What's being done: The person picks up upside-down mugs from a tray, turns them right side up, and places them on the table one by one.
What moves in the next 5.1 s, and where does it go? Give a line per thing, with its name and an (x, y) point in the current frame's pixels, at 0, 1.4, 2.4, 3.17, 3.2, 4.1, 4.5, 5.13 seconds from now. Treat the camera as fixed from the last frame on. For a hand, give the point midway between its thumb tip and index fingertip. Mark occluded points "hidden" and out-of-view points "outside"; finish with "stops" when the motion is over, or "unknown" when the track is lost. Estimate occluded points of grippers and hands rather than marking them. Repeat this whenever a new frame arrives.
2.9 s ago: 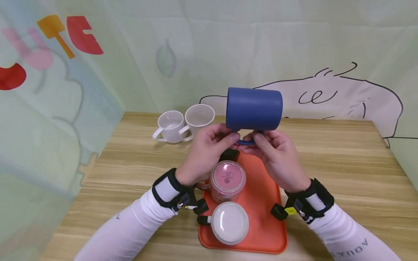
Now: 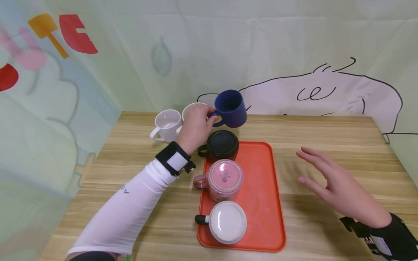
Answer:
dark blue mug: (231, 109) (234, 118) (233, 120) (232, 121) stops
left hand: (210, 115) (215, 121) (214, 122) (213, 123) (213, 122) (198, 127) (195, 137) (198, 146)
right hand: (287, 166) (287, 176) (288, 178) (287, 180) (287, 180) (287, 179) stops

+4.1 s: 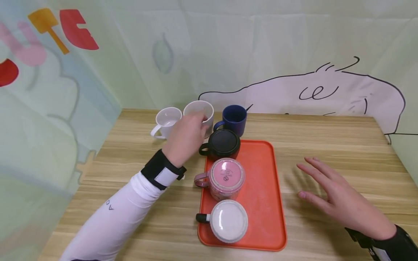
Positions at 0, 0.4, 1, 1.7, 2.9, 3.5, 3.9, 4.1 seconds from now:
black mug: (223, 144) (223, 144) (223, 144) (223, 144) (232, 136) (241, 121) (250, 113) (255, 111)
left hand: (200, 125) (197, 136) (199, 144) (201, 146) (208, 140) (214, 130) (221, 127) (225, 128)
right hand: (288, 179) (287, 178) (286, 177) (282, 178) (282, 170) (275, 154) (264, 140) (256, 138)

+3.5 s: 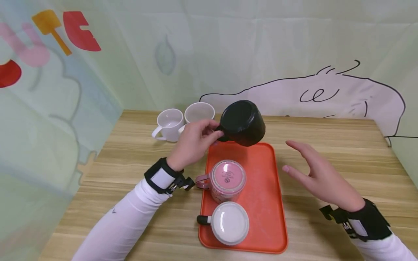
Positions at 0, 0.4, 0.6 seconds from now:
black mug: (242, 123) (252, 115) (257, 113)
left hand: (215, 132) (222, 129) (226, 129)
right hand: (276, 156) (266, 142) (257, 140)

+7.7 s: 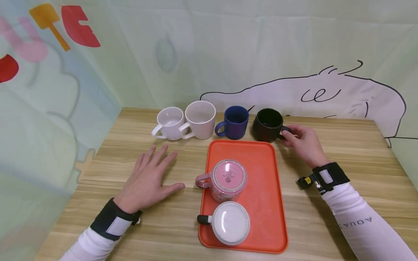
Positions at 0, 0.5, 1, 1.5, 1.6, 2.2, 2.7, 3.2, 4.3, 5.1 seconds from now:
pink ghost-pattern mug: (229, 181) (229, 181) (229, 181) (229, 181) (229, 181) (229, 181) (229, 181) (228, 181) (228, 171) (237, 140)
right hand: (273, 130) (280, 127) (285, 129) (286, 141) (285, 144) (279, 167) (278, 175) (276, 177) (271, 175) (259, 160)

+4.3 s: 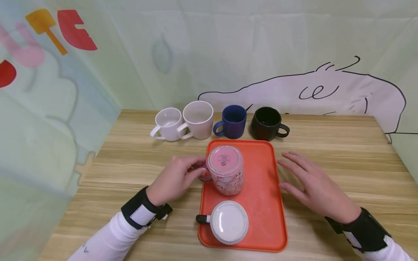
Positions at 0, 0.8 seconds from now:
pink ghost-pattern mug: (226, 170) (234, 139)
left hand: (203, 167) (205, 143)
right hand: (270, 174) (257, 159)

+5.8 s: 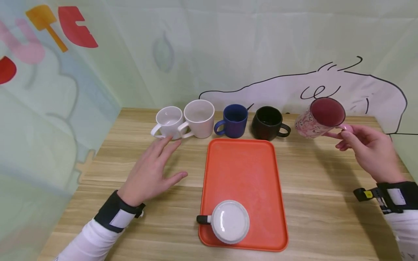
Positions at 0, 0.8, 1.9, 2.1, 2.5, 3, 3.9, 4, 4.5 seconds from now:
pink ghost-pattern mug: (320, 118) (309, 123) stops
right hand: (330, 131) (320, 129) (320, 125) (320, 123) (331, 118) (321, 127) (286, 161) (283, 163) (274, 181)

